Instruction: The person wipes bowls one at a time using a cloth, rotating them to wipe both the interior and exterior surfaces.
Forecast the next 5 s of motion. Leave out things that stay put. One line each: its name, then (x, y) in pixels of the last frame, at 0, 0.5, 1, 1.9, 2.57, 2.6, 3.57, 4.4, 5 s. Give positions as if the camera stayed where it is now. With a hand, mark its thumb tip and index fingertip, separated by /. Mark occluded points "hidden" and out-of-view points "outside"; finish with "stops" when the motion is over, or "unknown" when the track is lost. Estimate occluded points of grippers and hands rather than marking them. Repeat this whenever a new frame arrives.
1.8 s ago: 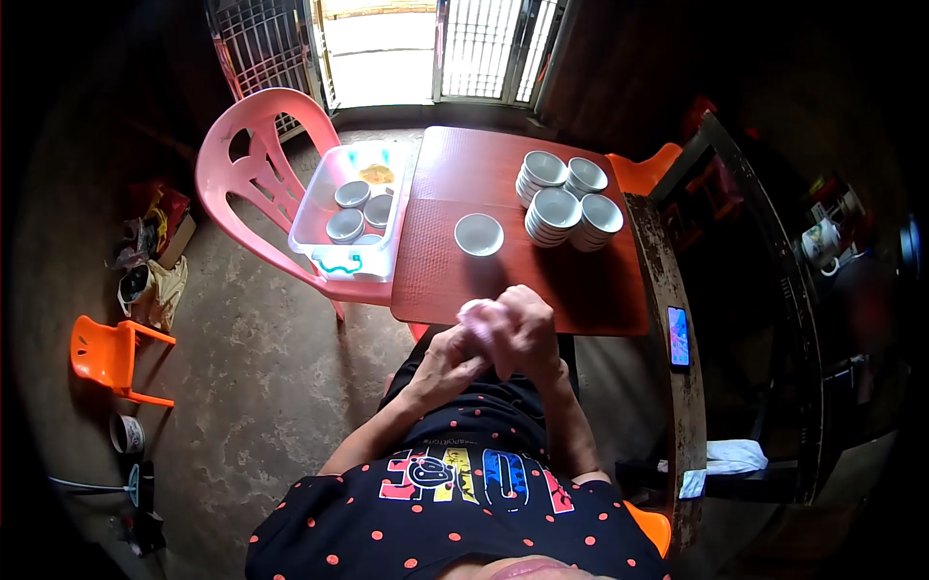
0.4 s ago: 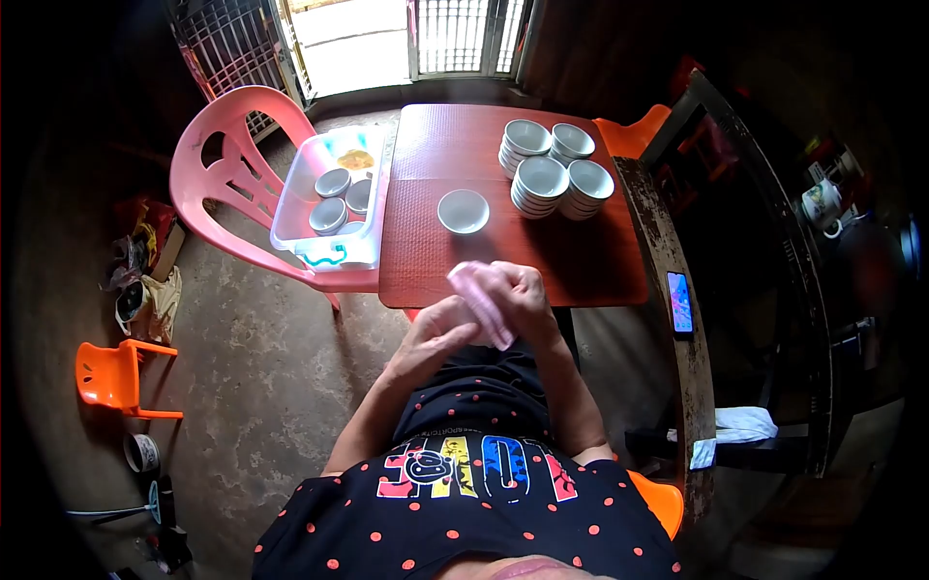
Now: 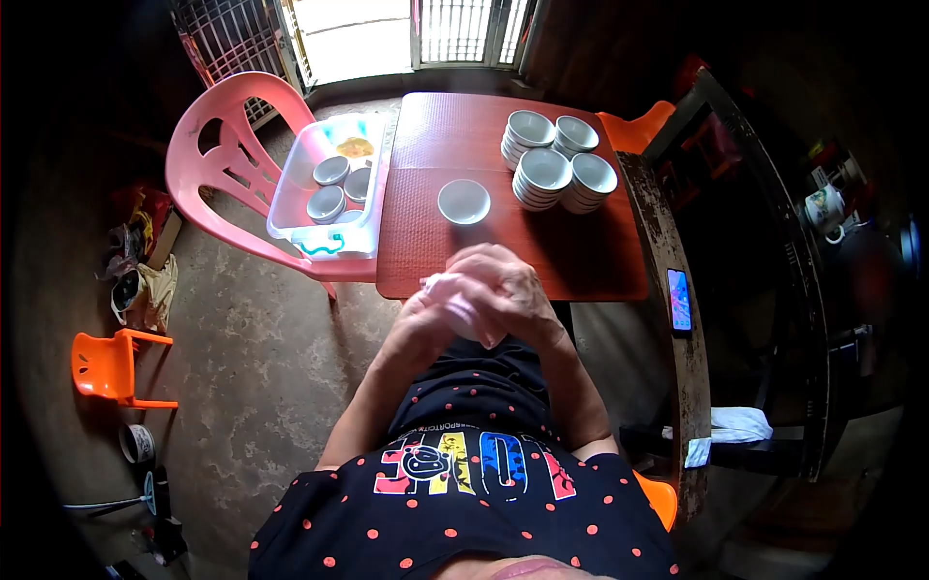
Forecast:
small white ceramic bowl: (460, 310) (465, 302) (471, 292) (449, 288) (449, 317) (449, 316) hidden hidden (457, 318)
pink cloth: (459, 300) (454, 296) (500, 271) (469, 304) (464, 305) (463, 303) (424, 315) (445, 299) (449, 309)
left hand: (443, 299)/(465, 283) (447, 305)/(462, 282) (458, 318)/(465, 290) (413, 298)/(448, 276) (450, 331)/(467, 299) (445, 328)/(464, 294) (471, 347)/(472, 316) (476, 340)/(480, 323) (436, 333)/(462, 300)
right hand: (469, 280)/(458, 271) (456, 292)/(454, 273) (478, 286)/(475, 254) (474, 314)/(474, 281) (477, 274)/(451, 264) (477, 274)/(451, 262) (439, 319)/(438, 296) (452, 297)/(449, 282) (466, 312)/(447, 296)

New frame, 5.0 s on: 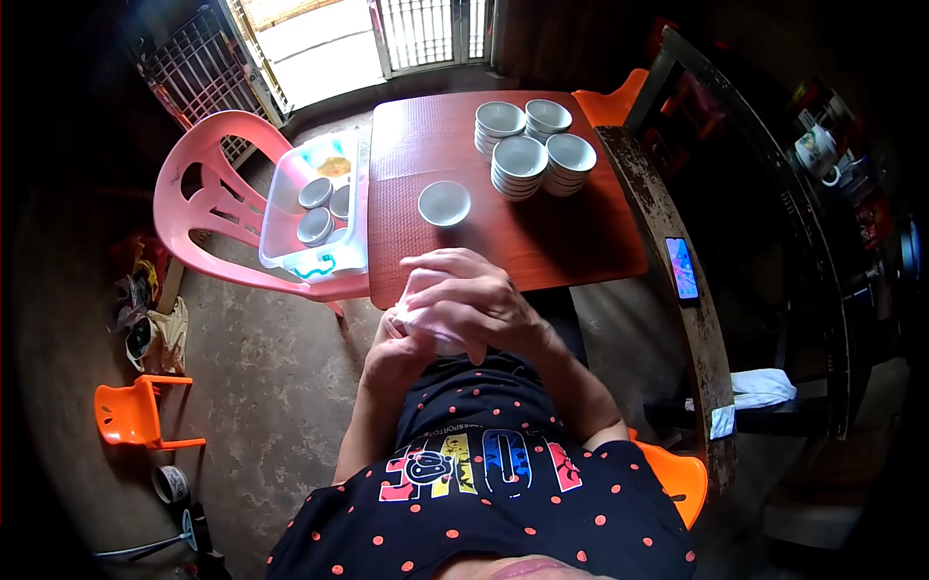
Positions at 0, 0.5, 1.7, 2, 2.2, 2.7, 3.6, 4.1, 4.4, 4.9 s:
small white ceramic bowl: (436, 322) (426, 300) (472, 317) (459, 313) (452, 314) (432, 318) (436, 313) (460, 307) (473, 304) (446, 315)
pink cloth: (424, 315) (447, 311) (465, 292) (475, 288) (444, 305) (442, 320) (432, 288) (441, 268) (451, 273) (455, 276)
left hand: (418, 339)/(442, 303) (402, 327)/(429, 286) (473, 348)/(476, 329) (466, 350)/(468, 334) (467, 356)/(465, 318) (418, 328)/(440, 287) (448, 350)/(449, 316) (457, 345)/(454, 324) (478, 344)/(475, 333) (456, 345)/(457, 325)
right hand: (440, 316)/(421, 302) (453, 304)/(434, 285) (463, 282)/(450, 280) (457, 287)/(445, 278) (440, 320)/(428, 304) (441, 312)/(427, 288) (441, 306)/(425, 278) (421, 320)/(423, 309) (461, 279)/(449, 265) (445, 292)/(430, 278)

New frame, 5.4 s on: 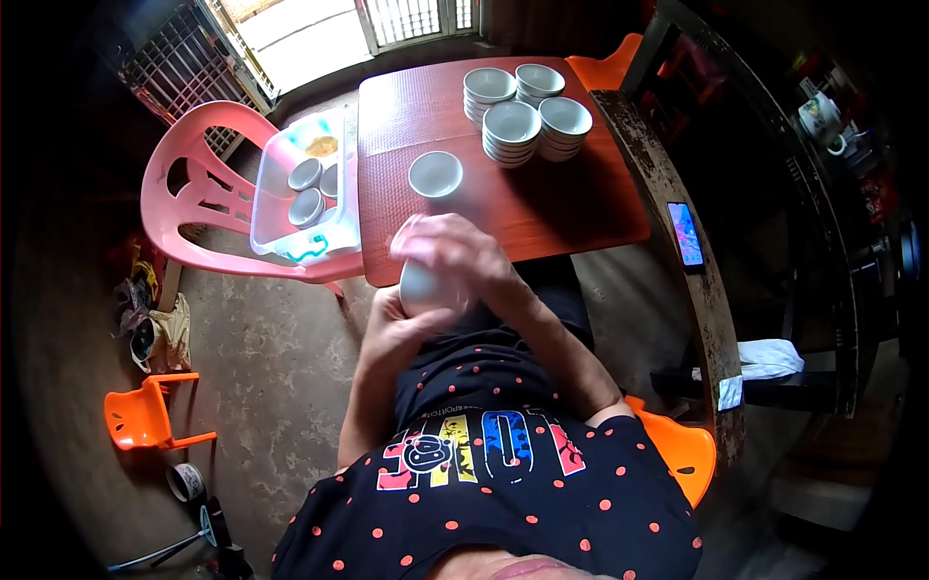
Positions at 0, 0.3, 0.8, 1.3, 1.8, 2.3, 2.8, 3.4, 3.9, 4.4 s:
small white ceramic bowl: (431, 286) (408, 278) (426, 280) (469, 281) (434, 284) (411, 290) (425, 286) (443, 281) (472, 294) (462, 291)
pink cloth: (433, 251) (442, 278) (454, 254) (466, 246) (445, 255) (422, 276) (406, 295) (470, 249) (465, 255) (472, 259)
left hand: (442, 318)/(446, 295) (379, 306)/(411, 263) (431, 329)/(432, 303) (474, 322)/(471, 301) (429, 331)/(430, 286) (378, 308)/(400, 257) (436, 337)/(436, 277) (444, 329)/(451, 303) (474, 341)/(476, 320) (472, 333)/(472, 314)
right hand: (437, 265)/(411, 238) (444, 308)/(425, 271) (457, 271)/(433, 241) (467, 237)/(439, 245) (442, 288)/(419, 268) (422, 294)/(408, 277) (426, 306)/(407, 293) (469, 251)/(440, 235) (485, 249)/(452, 249) (472, 253)/(446, 251)

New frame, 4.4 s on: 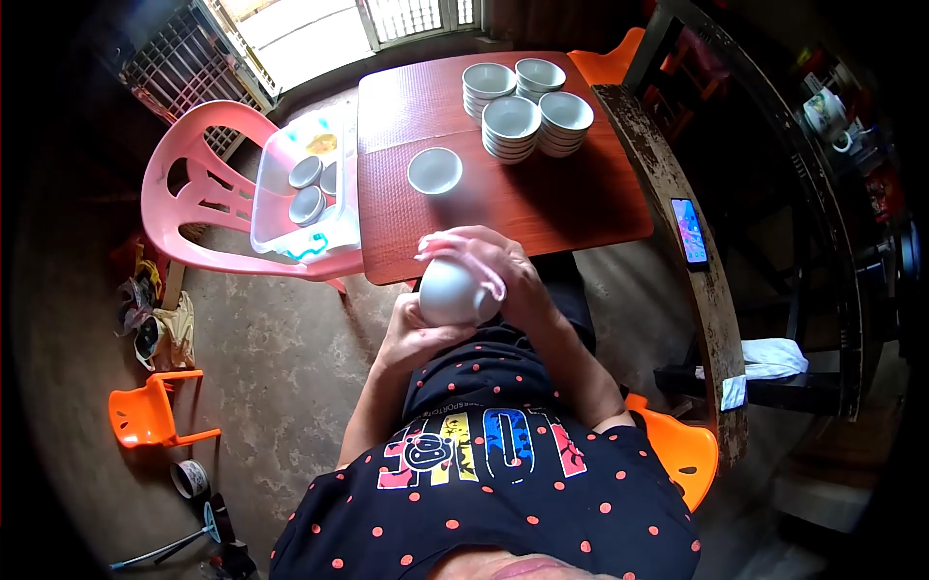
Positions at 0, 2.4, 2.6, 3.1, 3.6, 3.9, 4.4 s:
small white ceramic bowl: (457, 290) (456, 280) (419, 294) (414, 270) (444, 282) (444, 302) (453, 285)
pink cloth: (467, 258) (441, 242) (419, 274) (428, 282) (479, 257) (440, 293) (468, 246)
left hand: (468, 332)/(469, 313) (469, 317)/(466, 301) (431, 317)/(415, 264) (412, 306)/(422, 263) (449, 329)/(450, 304) (465, 336)/(458, 329) (444, 320)/(455, 297)
right hand: (467, 252)/(441, 250) (460, 238)/(435, 237) (414, 317)/(398, 273) (436, 309)/(417, 273) (483, 250)/(461, 231) (430, 298)/(443, 280) (456, 259)/(447, 237)

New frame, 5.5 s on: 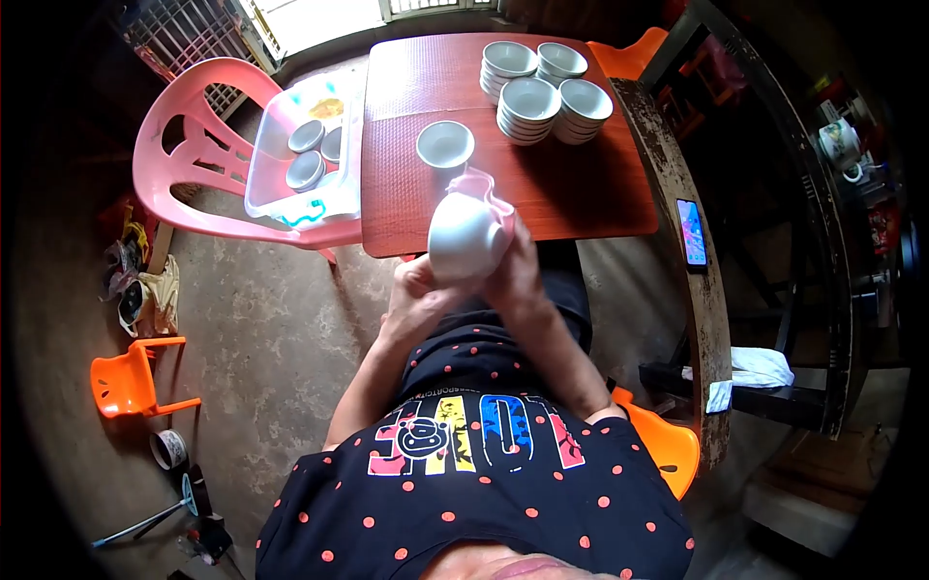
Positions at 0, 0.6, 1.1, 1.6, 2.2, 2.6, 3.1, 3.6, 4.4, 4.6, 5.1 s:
small white ceramic bowl: (466, 239) (456, 272) (415, 240) (453, 265) (412, 232) (442, 251) (412, 256) (419, 259) (408, 252) (407, 259) (420, 264)
pink cloth: (485, 199) (439, 230) (448, 244) (459, 224) (439, 252) (475, 250) (437, 256) (417, 280) (429, 282) (415, 296) (431, 298)
left hand: (472, 285)/(470, 261) (442, 289)/(460, 253) (402, 255)/(417, 221) (454, 304)/(459, 283) (358, 249)/(393, 219) (405, 249)/(416, 206) (364, 229)/(417, 215) (385, 236)/(421, 229) (398, 243)/(411, 214) (387, 237)/(418, 221) (393, 231)/(423, 219)
right hand: (512, 204)/(466, 197) (472, 216)/(440, 211) (438, 272)/(437, 238) (466, 229)/(436, 217) (432, 274)/(442, 221) (482, 216)/(454, 215) (407, 332)/(404, 277) (423, 331)/(412, 302) (427, 296)/(416, 283) (418, 308)/(407, 290) (423, 309)/(413, 294)

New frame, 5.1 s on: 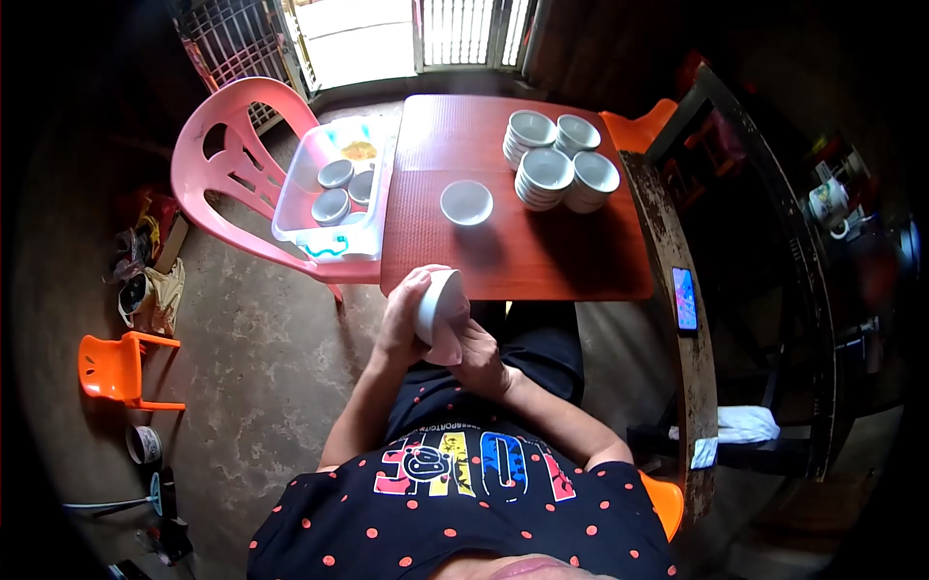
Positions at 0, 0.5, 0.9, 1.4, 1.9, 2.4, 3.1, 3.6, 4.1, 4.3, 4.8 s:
small white ceramic bowl: (440, 306) (440, 310) (435, 311) (442, 315) (437, 302) (438, 305) (440, 306) (438, 303) (437, 303) (439, 289) (454, 285)
pink cloth: (446, 338) (443, 335) (436, 346) (445, 349) (442, 331) (439, 333) (443, 332) (445, 339) (440, 335) (456, 300) (475, 301)
left hand: (421, 273)/(446, 267) (421, 269)/(458, 282) (420, 278)/(447, 276) (422, 277)/(449, 276) (405, 258)/(453, 270) (421, 270)/(446, 274) (424, 272)/(450, 272) (419, 273)/(443, 264) (408, 266)/(447, 271) (422, 285)/(433, 256) (443, 293)/(452, 259)
right hand: (437, 347)/(431, 332) (440, 350)/(434, 333) (434, 351)/(430, 337) (435, 352)/(436, 338) (443, 338)/(439, 322) (437, 348)/(430, 325) (433, 346)/(435, 316) (432, 347)/(432, 325) (437, 343)/(438, 332) (441, 321)/(437, 312) (457, 320)/(451, 314)

